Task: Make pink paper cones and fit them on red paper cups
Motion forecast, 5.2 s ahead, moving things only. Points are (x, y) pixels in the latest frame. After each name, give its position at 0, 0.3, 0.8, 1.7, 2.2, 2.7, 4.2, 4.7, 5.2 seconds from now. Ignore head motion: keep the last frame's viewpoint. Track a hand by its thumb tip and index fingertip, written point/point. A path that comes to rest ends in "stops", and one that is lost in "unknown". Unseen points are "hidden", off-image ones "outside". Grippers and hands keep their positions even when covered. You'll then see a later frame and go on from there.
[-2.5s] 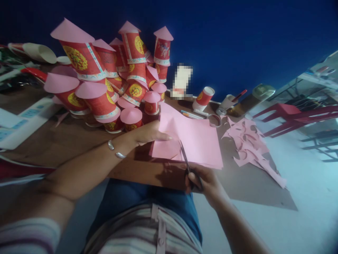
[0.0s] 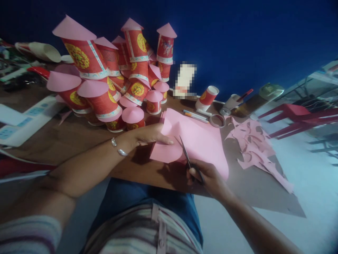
black-handled scissors: (189, 162) (189, 162) (188, 162) (188, 162) (191, 159) (190, 158) (190, 157) (190, 155) (189, 152)
pink paper sheet: (198, 144) (198, 143) (196, 142) (196, 141) (198, 137) (195, 143) hidden (190, 152) (191, 152)
pink paper circle: (170, 147) (170, 146) (169, 146) (168, 147) (168, 139) (168, 137) hidden (165, 140) (165, 140)
left hand: (177, 145)/(179, 139) (176, 144)/(180, 139) (176, 144)/(179, 139) (175, 144)/(179, 137) (177, 138)/(179, 125) (177, 136)/(180, 121) unknown
right hand: (187, 167)/(186, 173) (188, 166)/(183, 169) (188, 166)/(189, 178) (189, 167)/(191, 180) (190, 163)/(192, 176) (190, 162)/(183, 161) (190, 161)/(183, 161) (189, 159)/(182, 157) (187, 157)/(183, 159)

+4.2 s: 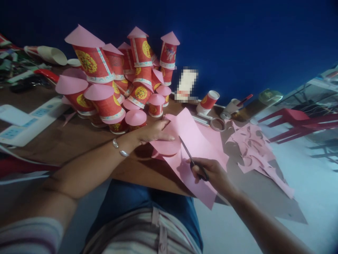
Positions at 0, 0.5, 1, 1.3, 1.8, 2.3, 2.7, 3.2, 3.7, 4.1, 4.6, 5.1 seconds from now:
black-handled scissors: (192, 160) (191, 158) (190, 155) (191, 154) (191, 152) (191, 151) (193, 140) (187, 145) stops
pink paper sheet: hidden (192, 155) (193, 155) (193, 154) (194, 155) (194, 155) (194, 154) (193, 158) (192, 161) (192, 162) stops
pink paper circle: hidden (167, 142) (167, 142) (167, 142) (166, 143) (166, 142) (179, 122) (176, 125) (173, 128) stops
right hand: (191, 164)/(185, 164) (190, 162)/(183, 160) (189, 160)/(184, 162) (190, 159)/(184, 159) (191, 160)/(182, 155) (192, 158)/(184, 153) (190, 146)/(186, 143) (185, 150)/(181, 147) (185, 148)/(181, 145) stops

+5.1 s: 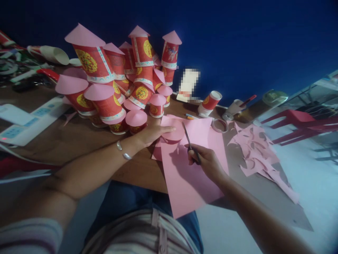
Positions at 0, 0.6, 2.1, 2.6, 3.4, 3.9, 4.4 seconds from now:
pink paper sheet: (192, 167) (192, 166) (192, 168) (193, 171) stops
left hand: (177, 127)/(174, 107) (177, 126)/(173, 104) (178, 127)/(177, 117) (179, 129)/(179, 122) (178, 129)/(179, 119) (176, 126)/(177, 117) (177, 128)/(176, 121)

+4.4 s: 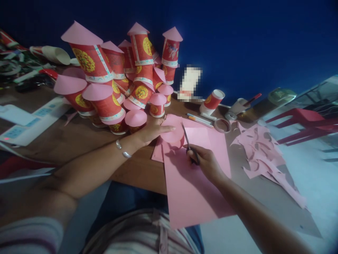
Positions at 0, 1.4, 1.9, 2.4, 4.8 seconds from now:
left hand: (178, 128)/(177, 121) (178, 131)/(176, 128) unknown

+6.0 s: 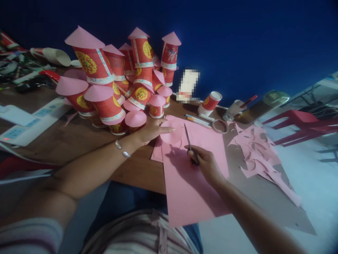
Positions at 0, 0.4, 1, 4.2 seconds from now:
black-handled scissors: (190, 145) (197, 140) (197, 139) (205, 140)
pink paper sheet: (194, 175) (201, 169) stops
left hand: (177, 131)/(175, 129) (175, 127)/(175, 119) (175, 129)/(174, 121) unknown
right hand: (188, 150)/(184, 149) (193, 146)/(191, 142) (193, 145)/(191, 138) (200, 147)/(204, 139)

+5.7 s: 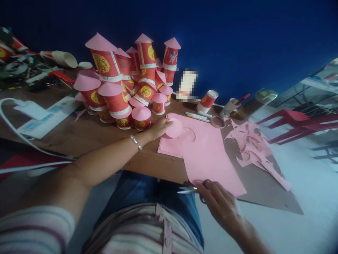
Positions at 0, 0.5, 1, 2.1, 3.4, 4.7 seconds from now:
black-handled scissors: (193, 190) (218, 162) (200, 164) (196, 133) (190, 136) (190, 136)
pink paper sheet: (209, 158) (195, 138) (195, 137) (193, 135) (193, 135) (189, 138)
pink paper circle: (174, 128) (169, 119) hidden (174, 123) (179, 169) (187, 119)
left hand: (175, 123)/(172, 127) (168, 113)/(166, 118) unknown
right hand: (205, 191)/(195, 181) (217, 156)/(214, 151) (217, 162)/(205, 159) (203, 138)/(197, 132) (183, 163)/(183, 156) (177, 155)/(178, 158)

